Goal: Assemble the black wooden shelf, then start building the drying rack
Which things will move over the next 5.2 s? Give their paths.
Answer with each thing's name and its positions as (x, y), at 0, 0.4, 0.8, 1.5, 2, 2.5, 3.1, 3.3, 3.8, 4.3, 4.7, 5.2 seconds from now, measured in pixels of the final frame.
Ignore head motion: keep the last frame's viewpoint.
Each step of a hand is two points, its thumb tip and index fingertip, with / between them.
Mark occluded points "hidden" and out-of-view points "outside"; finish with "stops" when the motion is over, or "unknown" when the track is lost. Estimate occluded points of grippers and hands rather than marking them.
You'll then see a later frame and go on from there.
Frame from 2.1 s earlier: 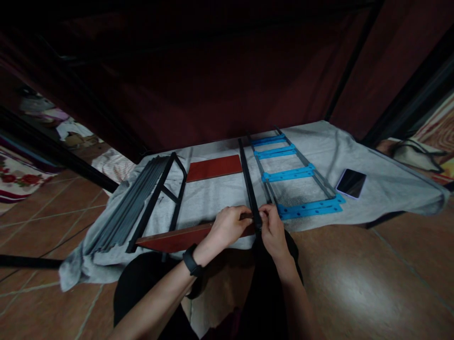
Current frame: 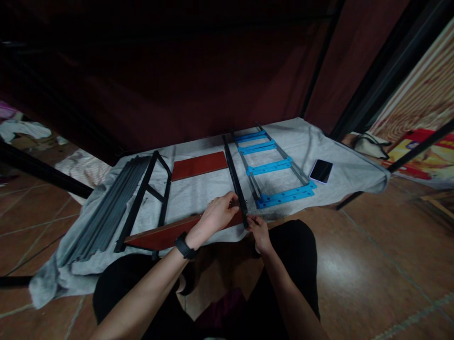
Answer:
left hand: (236, 208)/(240, 200) (232, 207)/(246, 200) (232, 205)/(245, 201) (231, 206)/(245, 201) (232, 206)/(245, 201) (233, 206)/(246, 201) (232, 206)/(245, 201) (232, 206)/(245, 201) (232, 208)/(246, 204) stops

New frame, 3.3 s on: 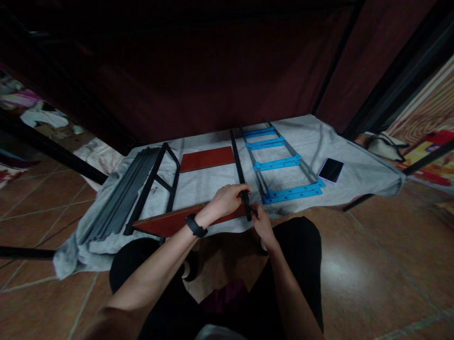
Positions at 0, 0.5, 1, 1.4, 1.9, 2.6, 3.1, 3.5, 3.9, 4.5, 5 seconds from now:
red-brown wooden shelf board: (184, 219) (186, 220) (186, 220) (186, 220) (186, 220) (186, 222) (184, 225) (173, 231) (173, 231) (172, 231) (167, 232)
left hand: (240, 198)/(253, 195) (240, 200)/(253, 198) (241, 201)/(254, 199) (241, 201)/(254, 198) (241, 202)/(255, 198) (241, 203)/(255, 199) (241, 203)/(253, 186) (233, 209)/(241, 188) (106, 225)/(119, 221) (121, 226)/(127, 234) (122, 227)/(127, 234)
right hand: (253, 212)/(249, 209) (252, 212)/(250, 212) (255, 214)/(252, 213) (253, 216)/(250, 212) (254, 215)/(250, 213) (255, 214)/(252, 213) (263, 199)/(258, 195) (253, 198)/(251, 196) (253, 201)/(253, 198) (254, 198)/(258, 201) (249, 199)/(257, 205)

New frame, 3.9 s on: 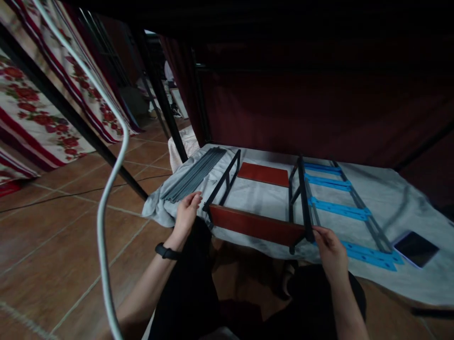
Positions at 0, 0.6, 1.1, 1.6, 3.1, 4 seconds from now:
red-brown wooden shelf board: (254, 227) (247, 224) (245, 223) (243, 223) (254, 225) (251, 225)
left hand: (202, 195)/(205, 196) (206, 200)/(204, 207) (206, 201)/(204, 207) (205, 203)/(206, 206) (211, 217)/(209, 224) (212, 221)/(208, 224)
right hand: (314, 233)/(312, 230) (315, 231)/(315, 235) (311, 230)/(314, 239) (310, 227)/(315, 242) (303, 245)/(303, 249) (293, 243)/(297, 249)

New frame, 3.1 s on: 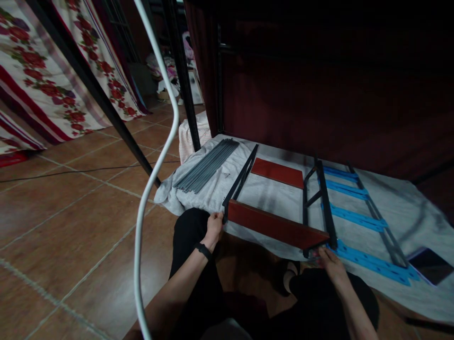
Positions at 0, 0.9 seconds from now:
right hand: (318, 249)/(316, 253) (307, 246)/(310, 253)

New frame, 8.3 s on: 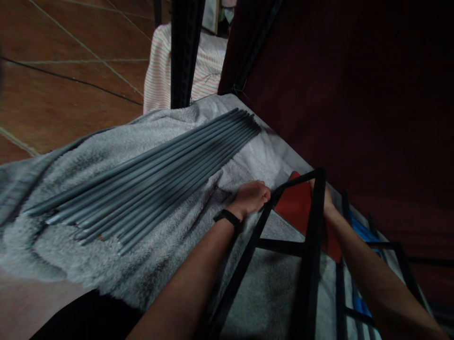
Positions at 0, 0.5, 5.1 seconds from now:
red-brown wooden shelf board: (306, 212) (307, 211) (323, 221)
right hand: (311, 180)/(308, 189) (311, 180)/(309, 189) (336, 193)/(330, 199)

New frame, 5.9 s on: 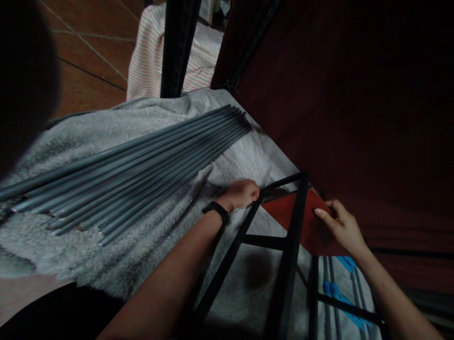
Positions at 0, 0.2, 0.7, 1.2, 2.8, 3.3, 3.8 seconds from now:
red-brown wooden shelf board: (305, 221) (305, 221) (304, 222) (302, 222) (327, 239) (326, 239) (323, 238)
black metal side frame: (264, 242) (264, 241) (264, 243) (260, 240) (234, 235) (232, 232) (231, 229)

